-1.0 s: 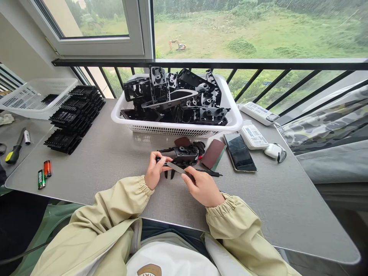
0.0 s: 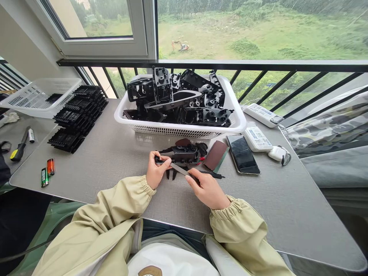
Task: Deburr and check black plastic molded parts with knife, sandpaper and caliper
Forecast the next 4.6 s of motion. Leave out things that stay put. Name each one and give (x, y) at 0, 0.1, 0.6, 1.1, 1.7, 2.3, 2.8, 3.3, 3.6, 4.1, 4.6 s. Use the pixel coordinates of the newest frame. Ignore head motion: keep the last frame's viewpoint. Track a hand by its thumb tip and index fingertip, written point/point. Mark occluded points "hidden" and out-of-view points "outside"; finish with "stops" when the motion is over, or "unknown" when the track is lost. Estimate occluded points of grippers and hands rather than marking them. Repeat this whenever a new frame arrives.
black plastic molded part: (179, 156) (179, 155) (179, 156) (179, 155) (175, 153) (175, 154) (175, 153) (173, 154) (174, 153) (173, 152) (170, 155)
left hand: (172, 159)/(158, 158) (169, 157)/(157, 157) (166, 155)/(159, 158) (168, 156)/(160, 155) (165, 154)/(156, 151) (169, 163)/(157, 155) (169, 162)/(157, 156) (169, 159)/(153, 152) (165, 155)/(150, 145) (162, 153)/(148, 141) (172, 160)/(173, 159)
right hand: (186, 176)/(186, 180) (185, 176)/(184, 179) (184, 174)/(183, 175) (184, 174)/(183, 175) (186, 173)/(185, 174) (185, 173)/(184, 173) (185, 173)/(184, 174) (185, 174)/(183, 173) (186, 176)/(184, 171) (185, 177)/(183, 162) (185, 177)/(182, 162)

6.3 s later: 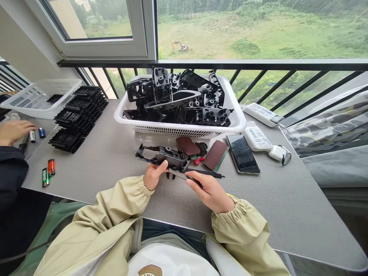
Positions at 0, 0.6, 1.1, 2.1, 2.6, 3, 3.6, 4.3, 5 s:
black plastic molded part: (163, 157) (160, 154) (160, 154) (165, 154) (163, 154) (160, 153) (160, 152) (162, 149) (168, 152)
left hand: (167, 162)/(171, 161) (167, 162)/(172, 160) (167, 161)/(172, 160) (172, 160)/(172, 153) (172, 163)/(172, 164) (171, 161)/(173, 159) (171, 164)/(176, 162) (167, 159)/(167, 155) (174, 159)/(167, 157)
right hand: (187, 179)/(182, 177) (187, 176)/(182, 172) (187, 176)/(180, 172) (186, 178)/(181, 161) (183, 181)/(175, 167) (187, 177)/(181, 172) (188, 176)/(181, 172) (188, 178)/(181, 173) (181, 183)/(173, 168)

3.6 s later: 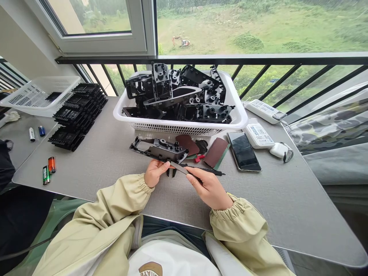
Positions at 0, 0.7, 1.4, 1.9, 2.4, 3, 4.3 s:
black plastic molded part: (159, 150) (162, 147) (168, 150) (169, 150) (166, 148) (155, 148) (161, 148)
flat metal file with black and yellow handle: (195, 177) (195, 178) (190, 183) (188, 180) (189, 180) (192, 174) (192, 171)
left hand: (170, 162)/(175, 160) (167, 157)/(167, 153) (174, 157)/(167, 155) (174, 158)/(171, 157) (171, 154)/(170, 156) (170, 155)/(169, 157) (171, 154)/(165, 152)
right hand: (188, 174)/(181, 169) (188, 175)/(181, 171) (181, 181)/(172, 166) (181, 179)/(175, 163) (182, 178)/(175, 164) (184, 171)/(181, 164) (186, 169)/(183, 162)

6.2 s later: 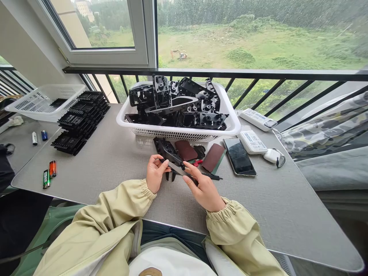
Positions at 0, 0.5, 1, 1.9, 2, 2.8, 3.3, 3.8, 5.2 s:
black plastic molded part: (168, 153) (167, 153) (162, 151) (160, 152) (160, 153) (167, 156) (161, 153) (165, 156) (224, 127)
flat metal file with black and yellow handle: (192, 179) (192, 176) (192, 177) (194, 179) (195, 177) (198, 177) (197, 179) (203, 176) (215, 153)
left hand: (170, 160)/(161, 158) (170, 161)/(160, 160) (169, 162)/(161, 161) (169, 162)/(160, 162) (169, 162)/(158, 163) (170, 165)/(165, 159) (169, 163)/(171, 162) (170, 163)/(171, 162) (197, 137)/(182, 137)
right hand: (184, 176)/(182, 161) (187, 174)/(184, 166) (185, 175)/(182, 172) (186, 176)/(180, 168) (187, 175)/(182, 167) (191, 175)/(185, 166) (192, 177)/(188, 168) (196, 174)/(190, 165) (214, 136)/(199, 130)

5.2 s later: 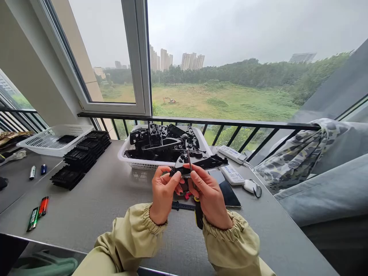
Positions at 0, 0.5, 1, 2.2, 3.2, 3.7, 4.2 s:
black plastic molded part: (197, 164) (197, 168) (190, 162) (163, 144) (167, 149) (174, 153) (180, 169)
flat metal file with black and yellow handle: (194, 184) (193, 186) (194, 186) (186, 201) (187, 197) (199, 187) (196, 188)
left hand: (180, 172)/(171, 171) (174, 166)/(171, 174) (173, 168)/(173, 161) (160, 172)/(159, 176) (166, 171)/(163, 174) (178, 179)/(173, 177) (172, 167)/(167, 159)
right hand: (191, 171)/(182, 166) (189, 172)/(179, 167) (194, 174)/(184, 169) (181, 190)/(180, 204) (186, 191)/(169, 175) (200, 170)/(186, 169) (196, 173)/(188, 177)

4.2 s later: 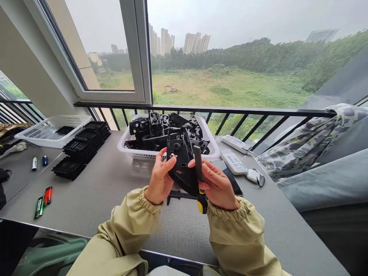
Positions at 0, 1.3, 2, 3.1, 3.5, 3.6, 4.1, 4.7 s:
black plastic molded part: (182, 159) (158, 144) (156, 144) (163, 147) stops
flat metal file with black and yellow handle: (200, 179) (202, 179) (199, 178) (198, 174) (197, 173) (198, 173) (198, 173) (194, 174)
left hand: (175, 157)/(169, 149) (162, 156)/(159, 150) (160, 155)/(158, 150) (158, 152)/(160, 151) (168, 157)/(163, 156) (168, 159)/(163, 155) (169, 161)/(163, 151) (173, 155)/(161, 148)
right hand: (201, 163)/(191, 167) (189, 174)/(184, 168) (187, 173)/(183, 168) (192, 166)/(185, 159) (191, 167)/(186, 159) (192, 166)/(187, 159) (192, 167)/(187, 160) (187, 168)/(182, 161)

